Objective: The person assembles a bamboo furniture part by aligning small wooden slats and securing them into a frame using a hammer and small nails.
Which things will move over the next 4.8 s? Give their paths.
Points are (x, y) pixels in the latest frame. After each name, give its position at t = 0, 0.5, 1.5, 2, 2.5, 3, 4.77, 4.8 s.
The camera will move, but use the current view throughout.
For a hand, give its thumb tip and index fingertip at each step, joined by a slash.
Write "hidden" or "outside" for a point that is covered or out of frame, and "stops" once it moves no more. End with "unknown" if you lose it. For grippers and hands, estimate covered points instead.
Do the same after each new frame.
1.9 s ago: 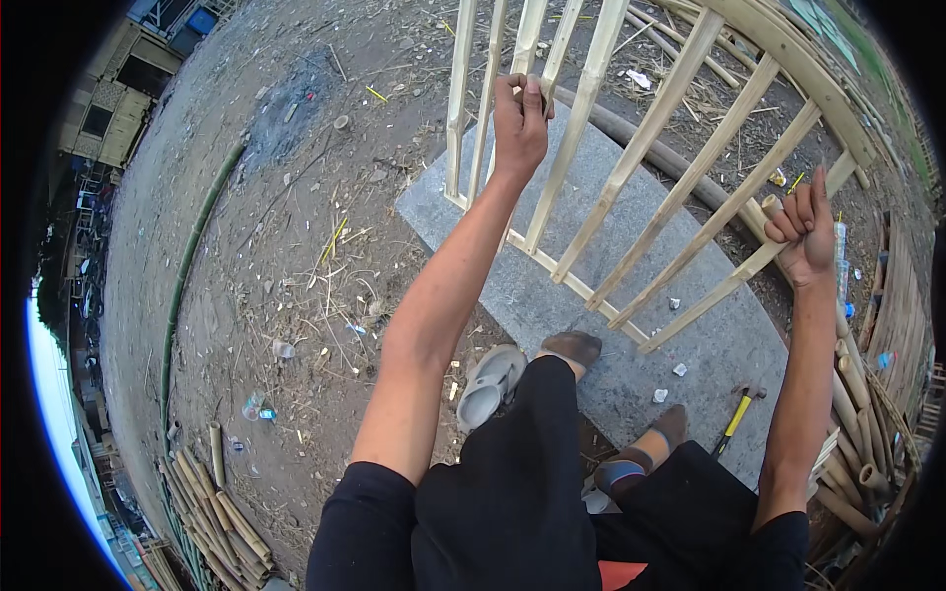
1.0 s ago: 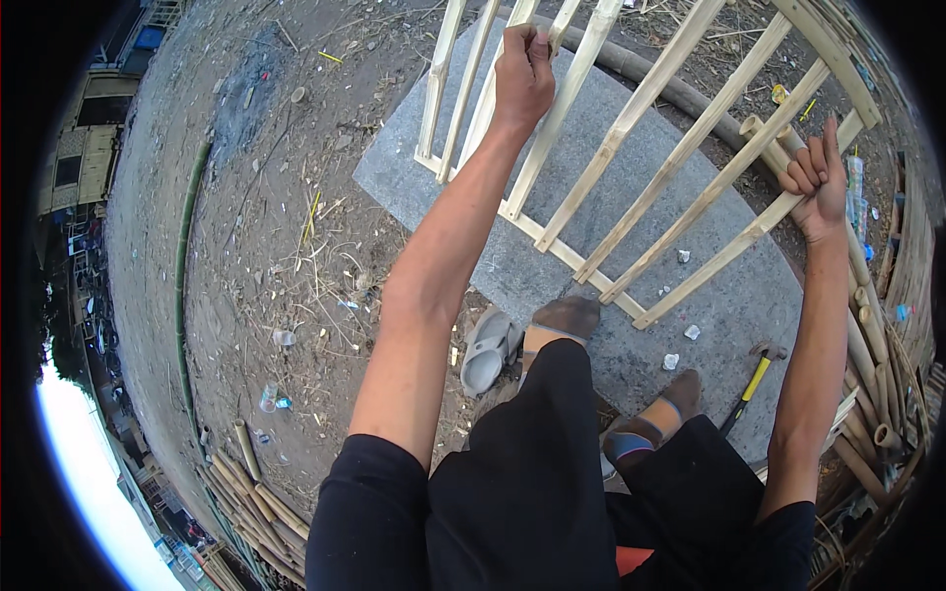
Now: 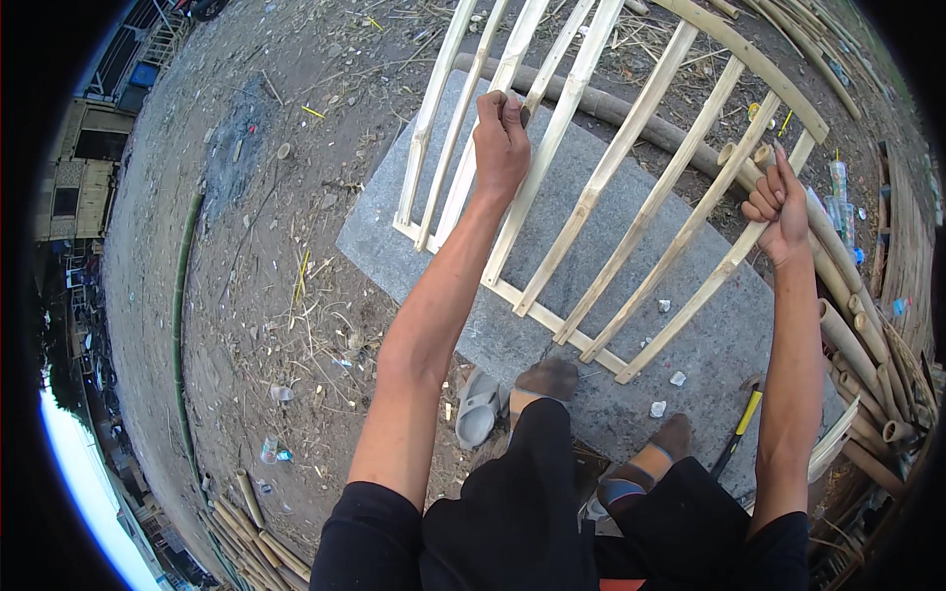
slatted bamboo frame: (602, 177) (600, 190) (577, 148) (606, 245) (654, 296) (650, 297) (632, 278) (631, 277)
loose bamboo slat with dark marks: (528, 106) (538, 121) (482, 61) (578, 154) (665, 227) (656, 226) (643, 210) (643, 209)
left hand: (514, 102)/(507, 101) (526, 105)/(520, 104) (521, 23)/(491, 7) (608, 136)/(600, 128) (703, 221)/(699, 215) (683, 227)/(685, 218) (520, 195)/(516, 201) (519, 195)/(515, 200)
right hand: (780, 150)/(782, 193) (782, 179)/(754, 185) (802, 174)/(776, 186) (731, 362)/(705, 362) (729, 427)/(708, 420) (714, 417)/(696, 410) (759, 242)/(755, 256) (759, 242)/(754, 256)

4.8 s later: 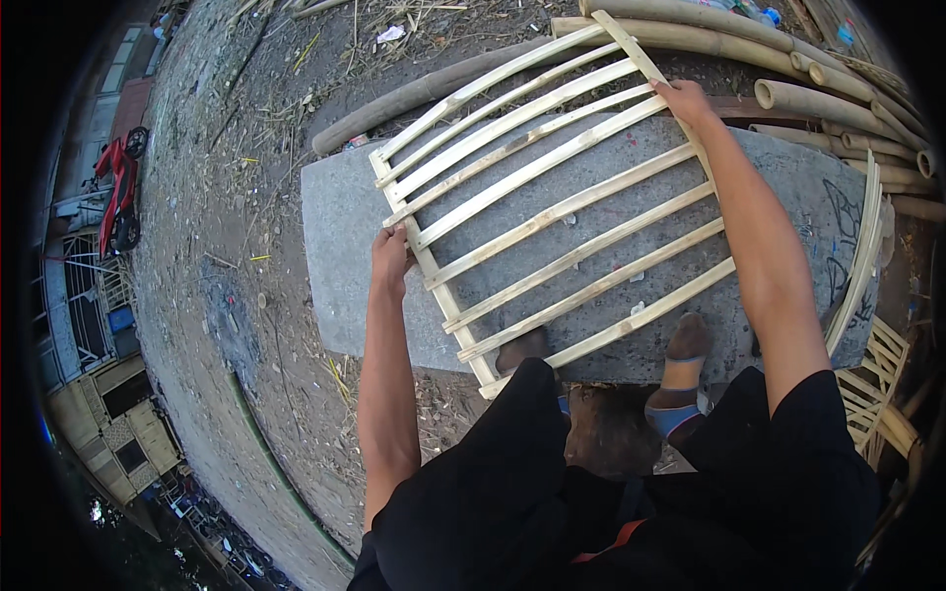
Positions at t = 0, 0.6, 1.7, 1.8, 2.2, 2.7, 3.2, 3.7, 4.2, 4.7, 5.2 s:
slatted bamboo frame: (547, 210) (548, 211) (579, 70) (630, 118) (637, 234) (629, 266) (645, 271) (641, 265) (631, 254) (626, 240) (627, 234)
loose bamboo slat with dark marks: (510, 148) (518, 147) hidden outside (635, 151) (629, 202) (656, 207) (657, 196) (633, 186) (617, 179) (616, 172)
hammer with yellow and black handle: (753, 273) (753, 273) (753, 273) (753, 273) (753, 273) (753, 273) (753, 273) (754, 267) (787, 279) (831, 354) hidden
left hand: (404, 222)/(410, 226) (397, 217)/(403, 220) (118, 136)/(140, 127) (176, 118)/(209, 121) (429, 189)/(439, 200) (472, 227)/(474, 234) (477, 226)/(477, 231) (472, 215)/(477, 222) (463, 207)/(468, 212) (472, 196)/(473, 204) (473, 185)/(462, 190)

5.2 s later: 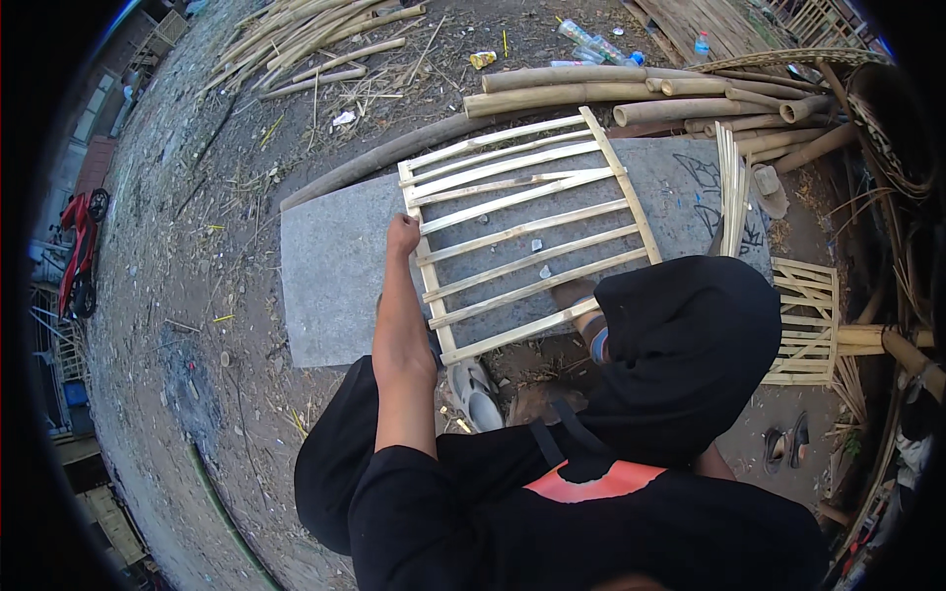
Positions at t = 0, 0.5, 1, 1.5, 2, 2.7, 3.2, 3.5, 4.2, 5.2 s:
hammer with yellow and black handle: hidden hidden hidden (692, 239) (621, 222) (590, 204) (637, 139) (636, 135) (621, 132) (634, 134)
left hand: (416, 216)/(408, 222) (277, 97)/(272, 108) (242, 177)/(238, 187) (328, 137)/(315, 141) (432, 226)/(426, 225) (427, 225)/(420, 221) (424, 227)/(420, 227) (424, 231)/(417, 229) (426, 232)/(407, 220) (412, 222)/(410, 227)
right hand: (696, 340)/(702, 339) (687, 340)/(694, 340) (680, 335)/(686, 337) (677, 315)/(682, 318) (638, 277)/(646, 281) (605, 255)/(612, 258) (630, 177)/(631, 180) (624, 176)/(630, 174) (619, 173)/(626, 165) (632, 181)/(630, 175)

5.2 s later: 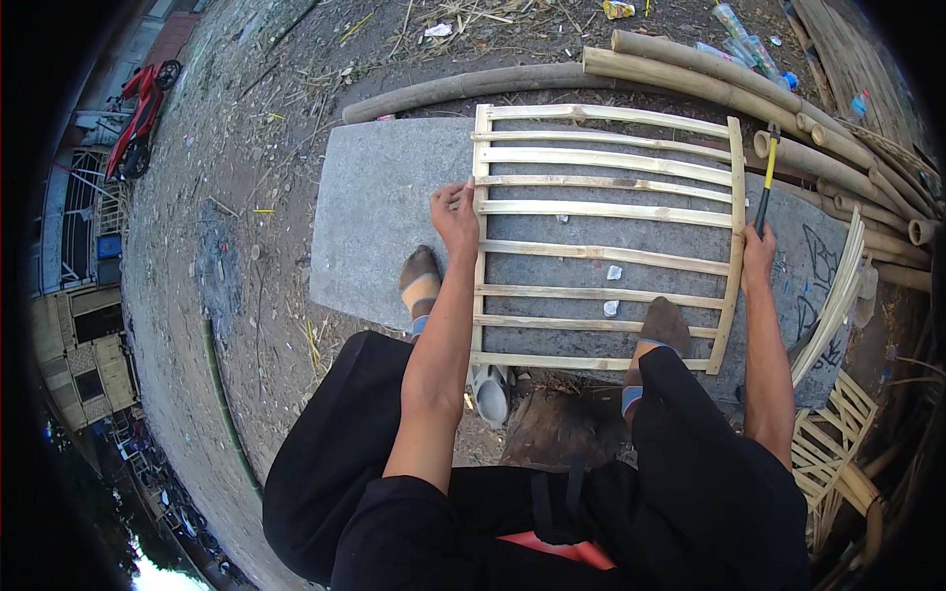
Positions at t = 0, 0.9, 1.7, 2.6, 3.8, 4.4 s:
loose bamboo slat with dark marks: (609, 183) (595, 182) stops
hammer with yellow and black handle: (769, 177) (562, 129) (535, 186) (525, 187) (524, 195) (525, 197)
left hand: (470, 185)/(466, 188) (483, 182)/(478, 178) stops
right hand: (745, 230)/(744, 219) (619, 203)/(614, 192) (563, 231)/(571, 230) (550, 229)/(560, 226) stops

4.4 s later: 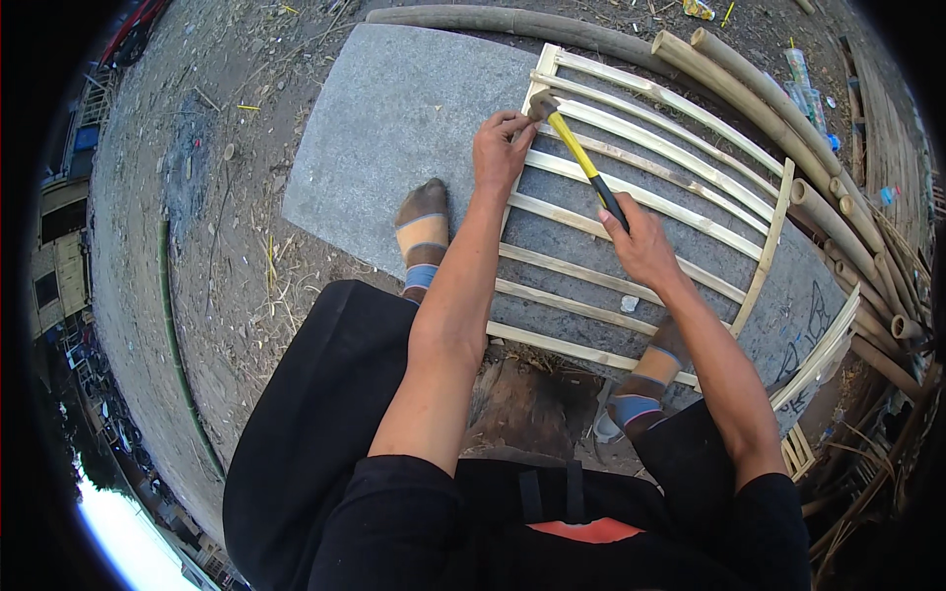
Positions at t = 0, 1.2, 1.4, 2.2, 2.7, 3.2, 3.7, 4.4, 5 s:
loose bamboo slat with dark marks: (647, 167) (657, 168) (650, 161) (668, 168) (667, 172) (665, 173) (661, 171) (666, 170) (671, 173)
hammer with yellow and black handle: (582, 160) (688, 170) (750, 244) (754, 314) (666, 249) (597, 237) (611, 233) (673, 255) (690, 257)
left hand: (535, 125)/(530, 117) (530, 122)/(524, 121) (518, 111)/(512, 111) (528, 110)/(527, 118) (528, 115)/(529, 123) (526, 122)/(529, 129) (526, 124)/(529, 131) (541, 122)/(543, 129) (544, 126)/(543, 136)
right hand: (603, 210)/(610, 208) (721, 227)/(728, 204) (769, 310)/(780, 288) (746, 369)/(757, 350) (699, 290)/(699, 265) (645, 277)/(641, 255) (659, 271)/(655, 256) (692, 311)/(694, 291) (693, 313)/(693, 292)

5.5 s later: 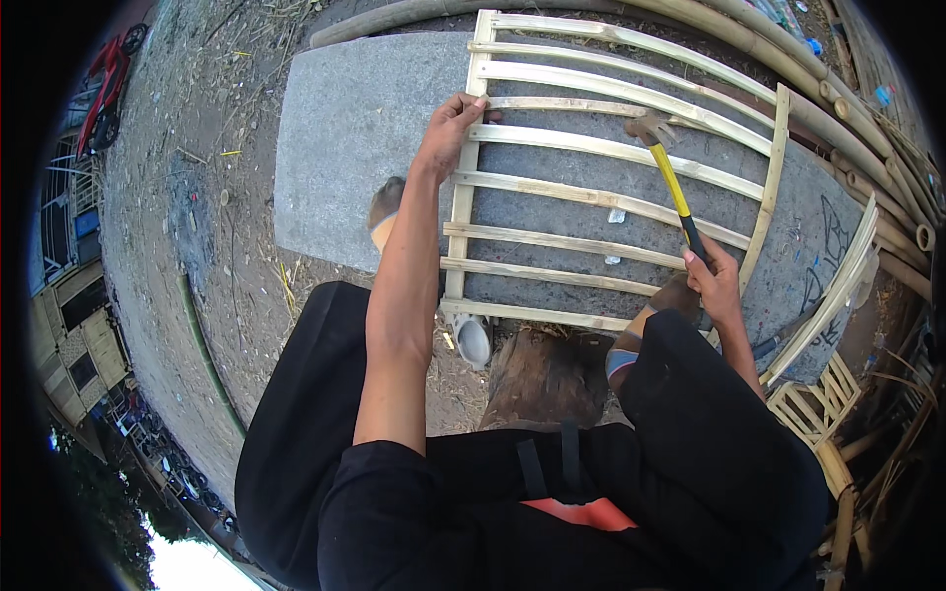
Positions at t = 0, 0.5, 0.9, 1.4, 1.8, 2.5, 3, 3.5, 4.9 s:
loose bamboo slat with dark marks: (627, 109) (622, 109) (623, 109) (622, 108) (626, 112) (622, 113) (636, 129) (631, 127) (629, 123)
hammer with yellow and black handle: (674, 186) (674, 187) (672, 186) (652, 186) (602, 146) (822, 133) (797, 140) stops
left hand: (483, 99)/(488, 108) (474, 90)/(478, 97) (467, 88)/(472, 97) (472, 93)/(474, 99) (476, 94)/(473, 99) (471, 97)/(467, 102) (468, 98)/(465, 103) (471, 99)/(466, 103) (467, 99)/(467, 96)
right hand: (685, 253)/(684, 230) (684, 253)/(682, 231) (682, 252)/(680, 230) (672, 247)/(674, 224) (632, 205)/(639, 187) (795, 166)/(791, 154) (778, 187)/(775, 175) stops

